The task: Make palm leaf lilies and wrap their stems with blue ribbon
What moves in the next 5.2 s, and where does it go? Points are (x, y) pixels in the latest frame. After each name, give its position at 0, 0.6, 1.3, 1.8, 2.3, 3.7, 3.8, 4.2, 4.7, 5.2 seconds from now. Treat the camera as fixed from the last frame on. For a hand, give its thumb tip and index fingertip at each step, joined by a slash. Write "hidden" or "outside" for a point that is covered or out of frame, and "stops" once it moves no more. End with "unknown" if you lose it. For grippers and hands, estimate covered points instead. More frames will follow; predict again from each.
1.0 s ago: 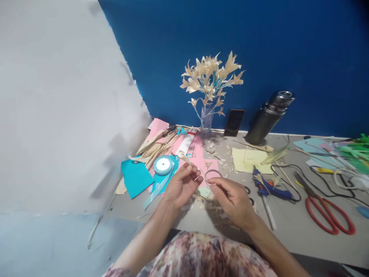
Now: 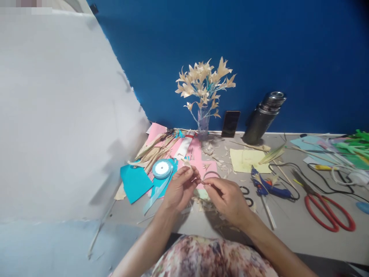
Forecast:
palm leaf lily: (188, 165) (191, 167) (190, 167) (189, 167) (189, 166) (186, 175) (187, 175) (189, 177) (195, 176) (184, 165)
thin wire stem: (201, 181) (201, 180) (201, 181) (201, 181) (200, 181) (200, 183) (202, 184) (199, 176) (205, 174) (201, 186)
left hand: (194, 170)/(193, 172) (198, 172)/(194, 171) (198, 173)/(191, 170) (198, 174)/(191, 171) (198, 173)/(191, 173) (198, 179)/(198, 177) (198, 180)/(198, 179) (202, 182)/(203, 181) (203, 181)/(201, 176) (191, 170)/(189, 174)
right hand: (207, 186)/(202, 188) (209, 187)/(202, 188) (209, 188)/(203, 190) (208, 187)/(202, 190) (207, 187)/(202, 190) (209, 190)/(203, 191) (210, 188)/(204, 189) (203, 183)/(202, 190) (205, 179)/(206, 186) (206, 191)/(206, 198)

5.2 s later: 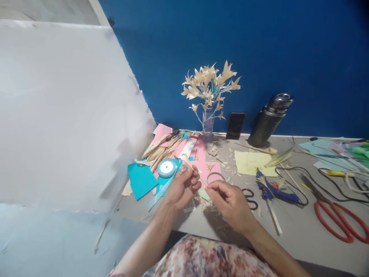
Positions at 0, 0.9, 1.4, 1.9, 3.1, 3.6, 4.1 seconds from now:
palm leaf lily: (188, 164) (189, 168) (192, 170) (195, 172) (204, 167) (210, 156) (216, 163)
thin wire stem: (204, 185) (203, 184) (204, 184) (203, 185) (206, 174) (211, 171) (220, 184)
left hand: (194, 169)/(192, 172) (194, 171)/(194, 173) (196, 174)/(195, 175) (199, 177)/(198, 178) (209, 172)/(209, 177) (212, 177)/(215, 178) (224, 199)/(222, 198)
right hand: (209, 189)/(208, 197) (209, 191)/(208, 198) (209, 190)/(208, 197) (208, 190)/(208, 198) (209, 178)/(207, 180) (209, 182)/(207, 186) (218, 206)/(215, 209)

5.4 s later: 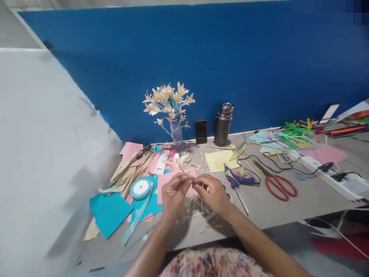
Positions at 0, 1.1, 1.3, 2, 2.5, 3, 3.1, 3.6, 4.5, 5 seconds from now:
palm leaf lily: (179, 161) (191, 154) (197, 154) (192, 153) (192, 157) (186, 175) (184, 162) (193, 156) (191, 164) (199, 171)
palm leaf lily: hidden hidden hidden (203, 155) (208, 158) (206, 177) (207, 166) (195, 159) (198, 166) (202, 172)
palm leaf lily: hidden hidden hidden hidden hidden hidden hidden hidden (209, 169) (232, 174)
thin wire stem: (187, 174) (196, 170) (201, 169) hidden hidden hidden hidden hidden hidden hidden
left hand: (191, 181)/(193, 181) (203, 179)/(202, 175) (208, 179)/(206, 176) (206, 180)/(208, 176) (205, 181)/(209, 180) (203, 183)/(205, 186) (200, 182)/(202, 187) (192, 179)/(193, 188) (199, 188)/(203, 194) (206, 194)/(210, 200)
right hand: (195, 185)/(191, 187) (248, 190)/(247, 191) (246, 186)/(245, 189) (209, 174)/(206, 177) (207, 178)/(205, 176) (208, 184)/(202, 185) (207, 187)/(201, 184) (222, 174)/(222, 178) (209, 183)/(207, 186) (213, 191)/(214, 191)

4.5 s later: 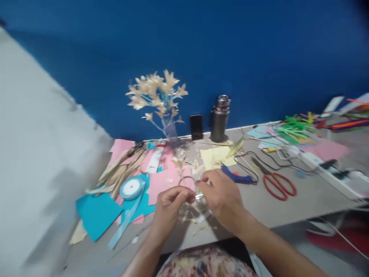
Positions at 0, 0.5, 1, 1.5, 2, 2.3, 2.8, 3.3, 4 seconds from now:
palm leaf lily: (179, 165) (191, 172) (192, 170) (180, 171) (164, 176) (142, 185) (93, 175) (120, 189) (148, 162)
palm leaf lily: (187, 167) (192, 174) (204, 170) (191, 172) (176, 184) (156, 178) (102, 173) (102, 173) hidden
palm leaf lily: (199, 170) (224, 175) (233, 170) (211, 182) (195, 193) hidden hidden hidden hidden
left hand: (188, 191)/(192, 198) (195, 198)/(199, 205) (193, 194)/(199, 203) (181, 194)/(186, 203) (168, 197)/(175, 203) (132, 194)/(139, 197) (92, 190)/(105, 190) (111, 198)/(124, 202) (144, 175)/(146, 180)
right hand: (199, 186)/(197, 188) (203, 194)/(205, 193) (205, 191)/(205, 194) (188, 191)/(187, 194) (180, 200)/(176, 198) (179, 204)/(177, 207) (190, 206)/(190, 211) (194, 205)/(193, 208) (186, 170)/(184, 170)

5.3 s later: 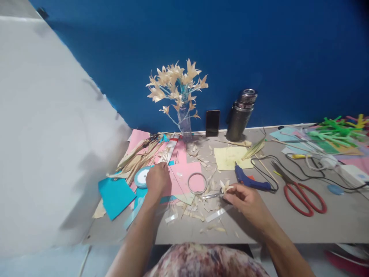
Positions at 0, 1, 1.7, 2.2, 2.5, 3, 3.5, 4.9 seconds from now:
small palm leaf lily head: (225, 188) (158, 182) (159, 187) (158, 184) (151, 183) (150, 186) (149, 186) (146, 190)
left hand: (169, 168)/(167, 171) (166, 188)/(162, 188) (168, 192)/(163, 192) (165, 190)/(164, 189) (157, 187)/(156, 185) (155, 187)/(155, 187) (154, 189)/(154, 190) (152, 193)/(151, 193)
right hand: (226, 194)/(228, 198) (227, 189)/(223, 192) (226, 218)/(227, 223) (216, 197)/(217, 198) (211, 194)/(211, 197) (171, 175)/(176, 173) (178, 164)/(180, 167) (161, 166)/(165, 168)

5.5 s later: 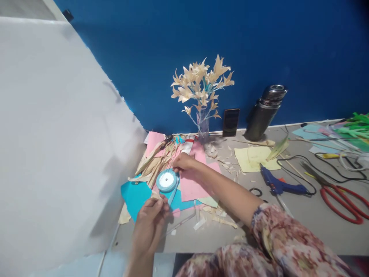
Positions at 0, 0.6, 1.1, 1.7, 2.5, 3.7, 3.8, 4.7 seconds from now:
red-handled scissors: (338, 196) (338, 196) (338, 196) (338, 196) (338, 196) (341, 189) (338, 192) (297, 223)
small palm leaf lily head: (158, 197) (188, 187) (188, 186) (188, 186) (211, 186) (214, 178) (216, 178) (210, 171)
left hand: (164, 199)/(163, 199) (196, 189)/(191, 191) (196, 190)/(191, 193) (196, 190)/(191, 193) (222, 191)/(216, 190) (225, 184)/(216, 185) (226, 184)/(218, 185) (224, 177)/(215, 178)
right hand: (169, 162)/(171, 163) (191, 156)/(194, 153) (187, 147)/(188, 147) (186, 140)/(188, 143) (256, 146)/(255, 149) (341, 193)/(340, 188) unknown

